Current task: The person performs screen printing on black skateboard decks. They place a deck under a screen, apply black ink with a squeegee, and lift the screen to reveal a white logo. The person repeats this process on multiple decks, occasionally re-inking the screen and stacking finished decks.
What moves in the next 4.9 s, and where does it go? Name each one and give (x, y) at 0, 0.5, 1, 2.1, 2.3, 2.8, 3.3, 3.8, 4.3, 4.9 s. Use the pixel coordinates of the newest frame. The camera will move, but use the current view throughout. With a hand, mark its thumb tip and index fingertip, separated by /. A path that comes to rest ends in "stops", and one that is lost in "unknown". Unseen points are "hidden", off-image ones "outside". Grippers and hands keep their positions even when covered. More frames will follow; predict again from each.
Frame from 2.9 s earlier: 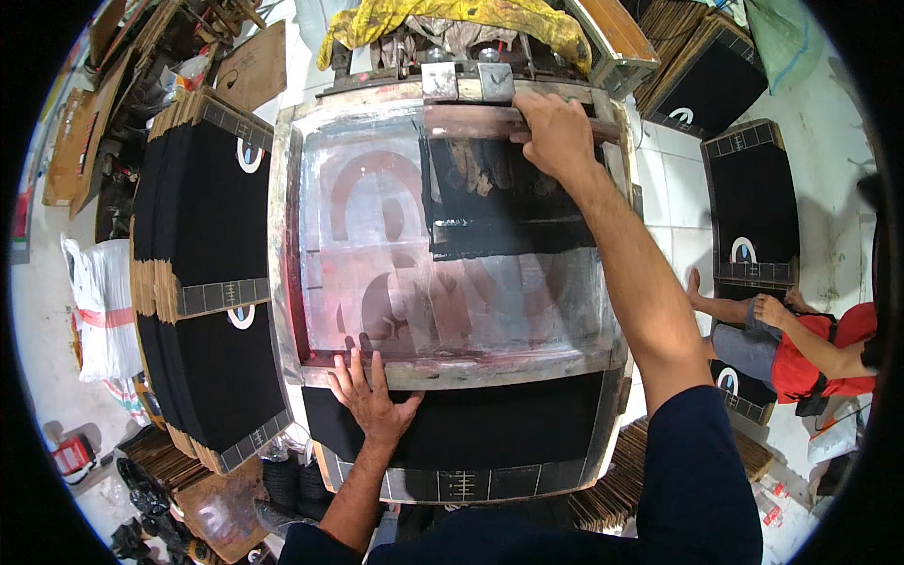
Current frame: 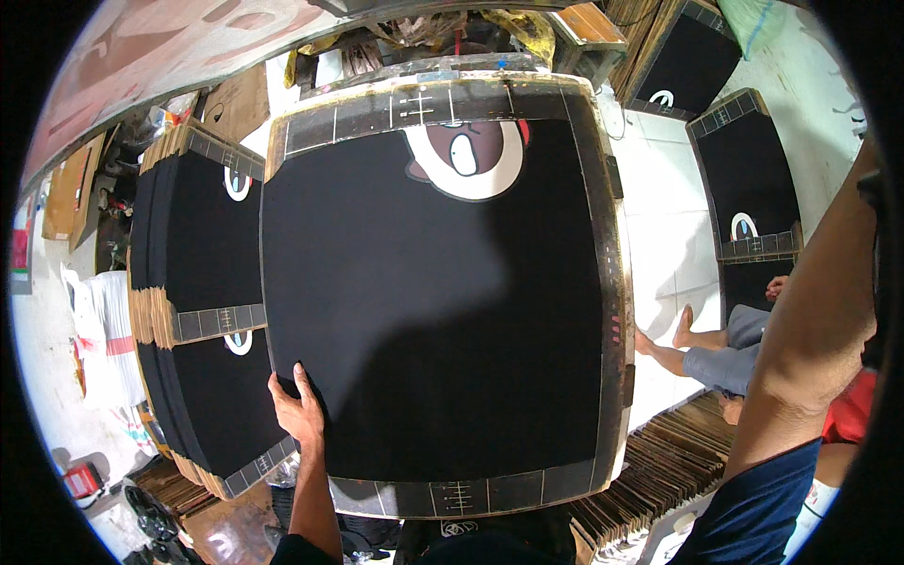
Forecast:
wooden screen printing frame: hidden hidden outside outside outside outside outside outside outside (307, 110)
board with black printed fabric: (441, 297) (444, 290) (441, 289) (462, 295) (766, 301) stops
board with black printed fabric: hidden hidden hidden hidden (291, 382) (144, 482) (311, 394) (434, 359) (431, 353) (421, 448)
left hand: (297, 367)/(274, 372) (294, 366)/(271, 372) (281, 415)/(291, 413) (380, 468)/(371, 462) (306, 457)/(309, 463) unknown

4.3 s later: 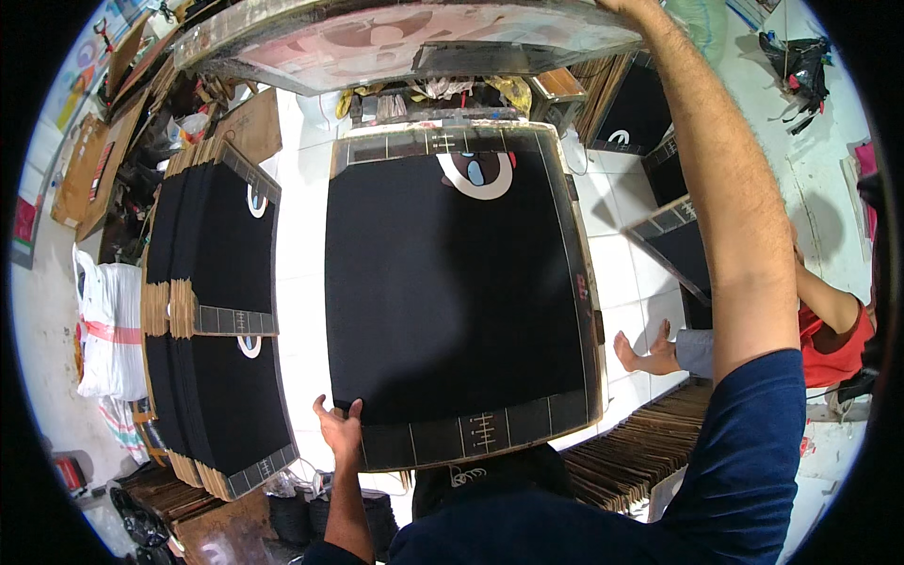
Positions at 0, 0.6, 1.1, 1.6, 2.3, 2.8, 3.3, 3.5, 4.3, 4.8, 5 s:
wooden screen printing frame: (410, 40) (444, 123) (443, 222) (439, 228) (442, 231) (445, 229) (448, 224) (446, 224) (448, 219) (419, 119) (403, 98)
wooden squeegee: hidden (486, 75) (486, 75) (474, 115) (479, 124) (496, 189) (499, 180) (499, 184) (480, 126) hidden hidden
board with black printed fabric: (459, 297) (480, 305) stops
left hand: (359, 405)/(324, 400) (330, 327)/(311, 311) (358, 329)/(373, 351) (427, 345)/(407, 315) (426, 346)/(406, 318) (425, 344)/(406, 313) (417, 336)/(409, 312) (419, 335)/(409, 310) (424, 329)/(411, 305) (245, 290)/(205, 284) (330, 409)/(333, 415)
right hand: outside (581, 75)/(585, 82) (488, 162)/(497, 120) (482, 146)/(481, 129) (484, 153)/(482, 139) (505, 222)/(496, 203) (503, 200)/(497, 184) (502, 205)/(497, 186) (512, 209)/(515, 187) (565, 49)/(579, 69) outside

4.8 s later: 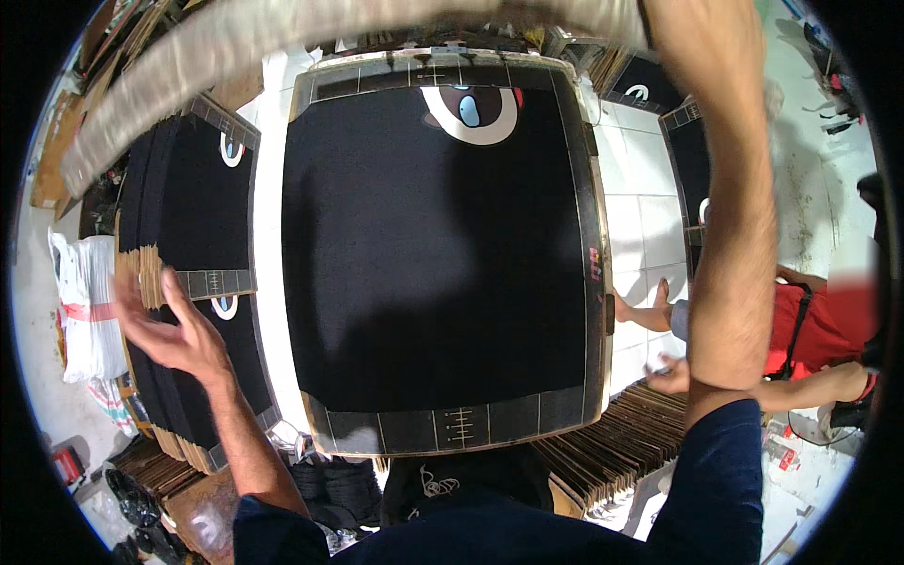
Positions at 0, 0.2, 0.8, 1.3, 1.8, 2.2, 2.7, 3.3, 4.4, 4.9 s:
wooden screen printing frame: (353, 21) (347, 3) outside outside outside outside outside outside (425, 176) (423, 184)
board with black printed fabric: hidden hidden hidden (326, 310) (149, 406) (213, 357) (430, 279) (442, 262) (457, 361) (457, 361)
left hand: (167, 281)/(125, 280) (300, 382)/(305, 388) (380, 417)/(373, 414) (327, 416)/(323, 411) (137, 548)/(135, 545) (193, 514)/(201, 513) (311, 390)/(312, 401) (322, 379)/(298, 382) (296, 296)/(334, 292) (294, 316)/(269, 327)

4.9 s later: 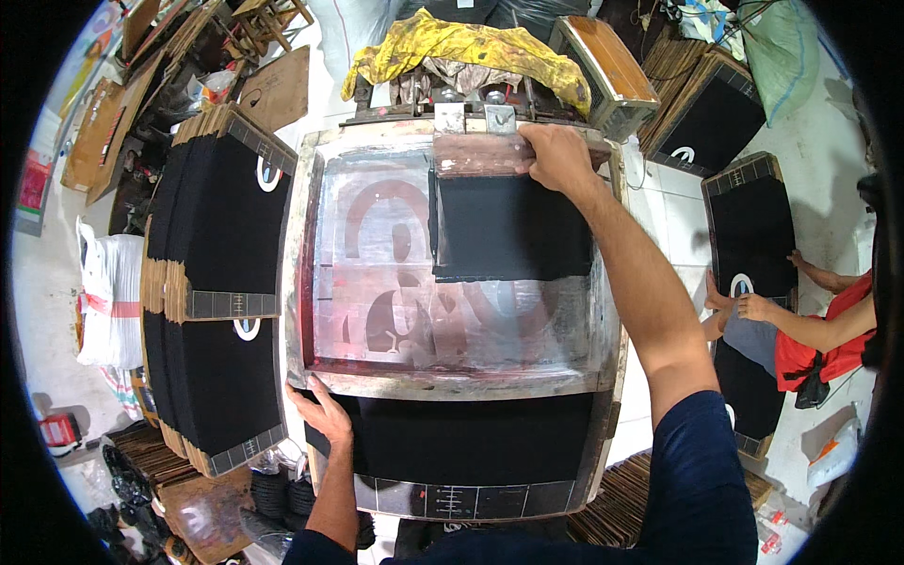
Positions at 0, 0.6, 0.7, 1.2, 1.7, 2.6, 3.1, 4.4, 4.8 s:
wooden screen printing frame: (452, 261) (454, 264) (454, 261) (451, 268) (454, 265) (448, 268) (441, 266) (429, 12) (456, 21)
wooden squeegee: (516, 154) (524, 242) (524, 218) (524, 236) (525, 271) (507, 133) (507, 148) stops
left hand: (311, 378)/(286, 379) (312, 380)/(286, 381) (312, 381)/(286, 382) (310, 379)/(287, 382) (349, 388)/(284, 359) (341, 394)/(278, 372) (276, 390)/(192, 358) (381, 469)/(376, 462) (273, 446)/(264, 439)
right hand: (523, 164)/(527, 139) (536, 243)/(530, 221) (535, 226)/(530, 205) (536, 248)/(530, 222) (537, 273)/(529, 260) (518, 140)/(512, 106) (530, 374)/(561, 335) unknown

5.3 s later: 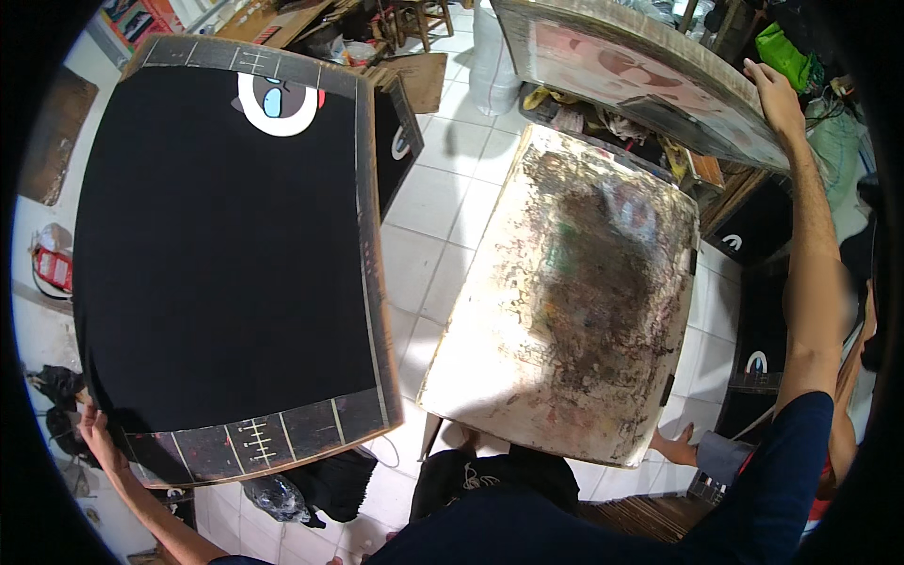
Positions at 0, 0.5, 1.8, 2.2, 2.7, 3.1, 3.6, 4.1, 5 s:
wooden screen printing frame: (636, 78) (636, 87) (648, 157) (583, 242) (573, 248) (574, 250) (570, 251) (578, 247) (580, 246)
wooden squeegee: (680, 157) (680, 157) (680, 157) (680, 157) (658, 168) (664, 191) (658, 171) (670, 218) (659, 178)
board with black printed fabric: (233, 254) (477, 297) (559, 381) stops
left hand: (104, 408)/(103, 393) (339, 368)/(334, 370) (476, 266)/(457, 246) (465, 281)/(478, 300) (456, 291)/(420, 288) (454, 292)/(420, 289) (452, 293)/(418, 290) (480, 312)/(431, 272) (482, 310)/(435, 269)
right hand: (746, 58)/(749, 66) (748, 64)/(751, 73) (727, 163)/(728, 164) (640, 235)/(657, 208) (638, 187)/(645, 174) (640, 222)/(644, 210) (640, 197)/(643, 186) (638, 266)/(638, 249) (642, 193)/(644, 177)

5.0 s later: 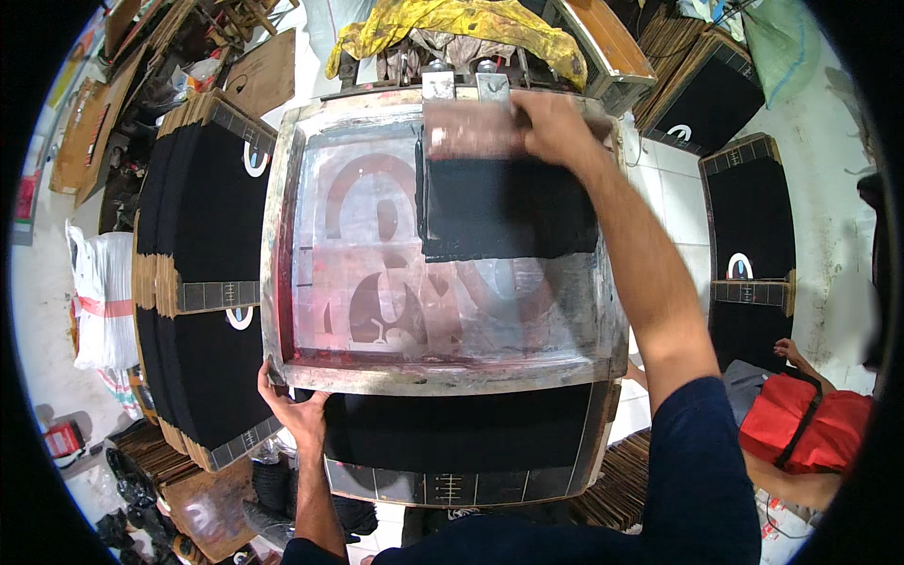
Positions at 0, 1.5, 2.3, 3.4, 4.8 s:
wooden screen printing frame: (445, 243) outside outside outside (444, 240)
board with black printed fabric: hidden hidden (130, 373) (456, 323) (453, 430)
left hand: (335, 384)/(266, 360) (384, 455)/(378, 447) (126, 518)/(123, 510) (330, 452)/(310, 455) (308, 365)/(321, 380)

